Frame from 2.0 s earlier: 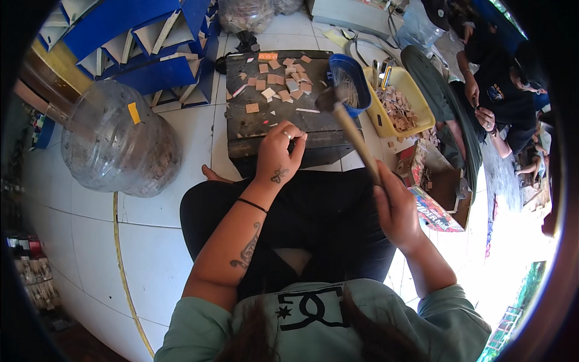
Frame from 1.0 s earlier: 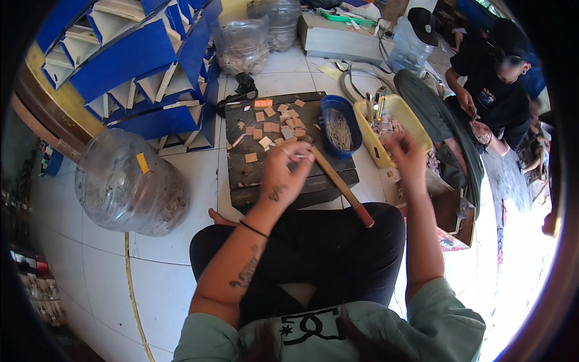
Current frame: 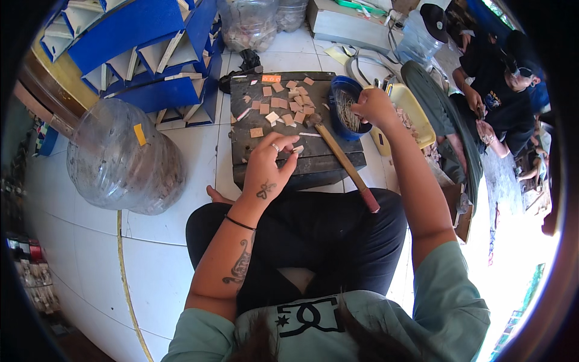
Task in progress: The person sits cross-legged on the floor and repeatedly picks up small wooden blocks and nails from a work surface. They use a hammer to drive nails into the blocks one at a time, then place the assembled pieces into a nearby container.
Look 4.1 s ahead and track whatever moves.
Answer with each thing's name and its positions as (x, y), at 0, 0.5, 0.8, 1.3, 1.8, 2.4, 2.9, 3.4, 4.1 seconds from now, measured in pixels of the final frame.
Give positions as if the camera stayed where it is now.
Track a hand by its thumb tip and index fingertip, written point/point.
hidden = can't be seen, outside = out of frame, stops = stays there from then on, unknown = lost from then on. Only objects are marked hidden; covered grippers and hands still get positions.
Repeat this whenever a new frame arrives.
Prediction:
grey-faced square wooden block: (299, 149) (244, 133) stops
thin metal nail: hidden (369, 104) (358, 117) (323, 163) (313, 158) (315, 156) (310, 156) stops
left hand: (294, 154)/(298, 137) (238, 133)/(234, 122) (283, 119)/(275, 108) (309, 165)/(306, 161) (308, 166)/(305, 162) (305, 162)/(303, 156) stops
right hand: (353, 109)/(357, 108) (370, 119)/(365, 115) (359, 134)/(355, 129) (329, 154)/(328, 149) (317, 155)/(321, 152) (321, 150)/(324, 147) (314, 153)/(315, 148) stops

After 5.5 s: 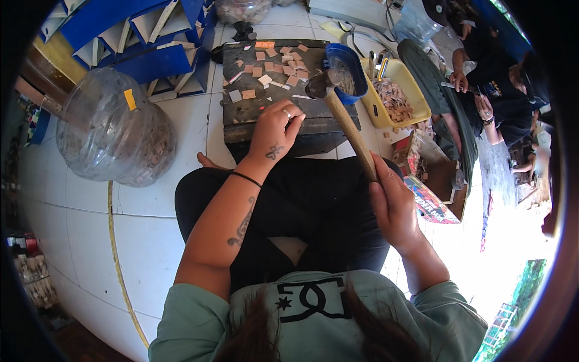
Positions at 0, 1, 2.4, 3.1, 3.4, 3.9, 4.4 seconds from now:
wooden-handled hammer: (350, 131) (332, 119) (317, 95) (345, 115) (354, 119) (349, 124) (349, 123)
left hand: (303, 115)/(298, 117) (299, 118)/(297, 117) (308, 119)/(311, 116) (302, 111)/(297, 113) (301, 111)/(294, 117) stops
right hand: (371, 183)/(369, 152) (340, 145)/(343, 124) (317, 99)/(321, 100) (354, 152)/(352, 128) (377, 167)/(376, 136) stops

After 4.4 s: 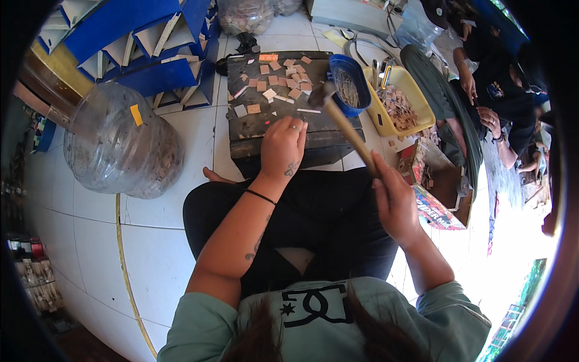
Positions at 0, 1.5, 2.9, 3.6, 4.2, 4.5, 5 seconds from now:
wooden-handled hammer: (353, 138) (313, 112) (313, 112) (313, 112) (313, 112) (335, 134) (352, 147)
left hand: (306, 126)/(300, 131) (290, 75)/(290, 62) (297, 139)/(295, 133) (298, 140)/(297, 133) (304, 133)/(300, 132) stops
right hand: (378, 180)/(375, 150) (349, 89)/(348, 79) (319, 125)/(320, 120) (309, 128)/(307, 121) (306, 131)/(306, 122) (346, 153)/(352, 132) (366, 191)/(366, 166)

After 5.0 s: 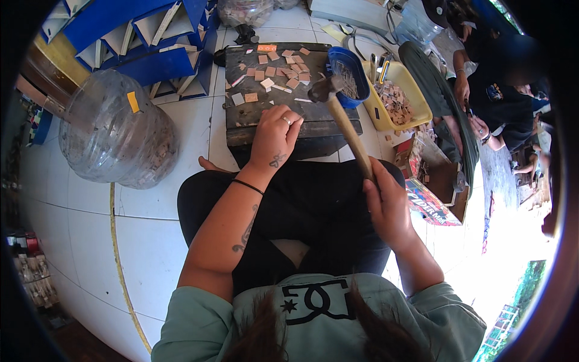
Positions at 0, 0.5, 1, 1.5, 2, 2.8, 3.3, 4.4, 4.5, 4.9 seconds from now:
wooden-handled hammer: (350, 136) (344, 146) (338, 120) (324, 97) (324, 97) (341, 124) (342, 136) (353, 130) (342, 138) (349, 134)
left hand: (300, 120)/(297, 121) (299, 121)/(296, 121) (298, 123)/(299, 123) (307, 126)/(311, 138) (310, 132)/(309, 151) (298, 120)/(293, 121) stops
right hand: (364, 181)/(364, 156) (361, 185)/(362, 160) (347, 138)/(353, 118) (309, 114)/(307, 114) (316, 114)/(314, 124) (351, 144)/(359, 124) (366, 177)/(364, 147) stops

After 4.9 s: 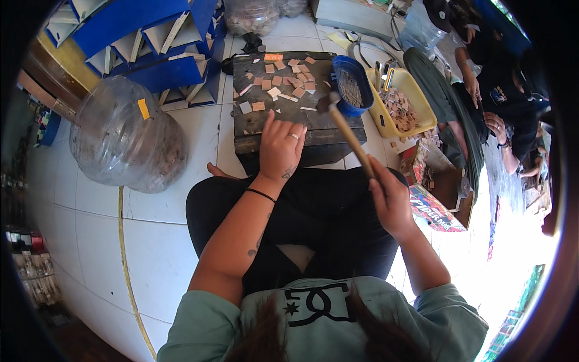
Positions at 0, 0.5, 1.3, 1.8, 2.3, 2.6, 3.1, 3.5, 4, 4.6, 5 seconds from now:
wooden-handled hammer: (353, 142) (357, 145) (341, 154) (346, 151) (351, 152) (344, 153) (345, 155) (353, 152) (354, 144) (345, 139) (336, 144)
left hand: (303, 128)/(300, 128) (302, 136)/(296, 126) (297, 139)/(298, 136) (297, 138)/(298, 136) (297, 141)/(296, 137) (295, 142)/(292, 139) (296, 142)/(292, 142) (297, 139)/(294, 136) (302, 126)/(299, 127) stops
right hand: (373, 181)/(371, 154) (371, 184)/(371, 159) (359, 192)/(357, 167) (363, 190)/(362, 164) (367, 188)/(367, 164) (363, 194)/(363, 169) (361, 192)/(360, 168) (371, 190)/(370, 165) (372, 187)/(371, 162) (368, 186)/(366, 154) (367, 184)/(363, 153)

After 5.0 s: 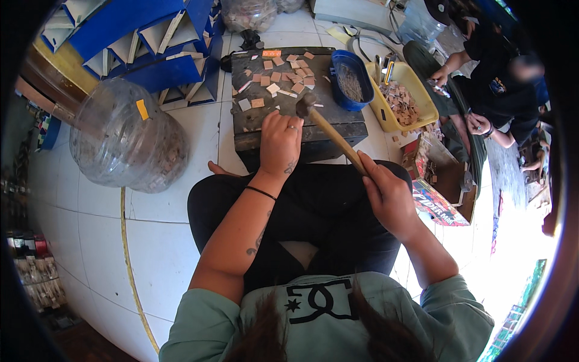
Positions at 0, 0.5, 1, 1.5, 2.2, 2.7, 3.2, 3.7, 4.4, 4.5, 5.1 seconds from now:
wooden-handled hammer: (337, 139) (346, 127) (319, 105) (319, 105) (319, 105) (319, 105) (319, 105) (319, 105) (319, 105) (319, 105) (335, 127)
small wooden block: hidden hidden hidden hidden (293, 108) (310, 130) (308, 129) (313, 128) (309, 129) (310, 129) hidden
thin metal nail: hidden hidden hidden hidden (352, 75) (325, 124) (321, 124) (323, 124) (315, 125) (315, 125) hidden
left hand: (302, 122)/(298, 124) (301, 123)/(297, 125) (337, 132)/(338, 126) (300, 78)/(293, 69) (294, 115)/(292, 104) (305, 135)/(306, 128) (307, 133)/(308, 126) (309, 131)/(307, 123) (308, 132)/(305, 126) (307, 131)/(305, 126) (312, 124)/(308, 123)
right hand: (369, 179)/(365, 148) (365, 165)/(364, 137) (341, 147)/(343, 136) (385, 91)/(388, 78) (354, 72)/(357, 72) (327, 115)/(329, 102) (327, 117)/(329, 116) (329, 116)/(332, 117) (317, 120)/(320, 117) (317, 121)/(319, 117) (346, 138)/(351, 119)

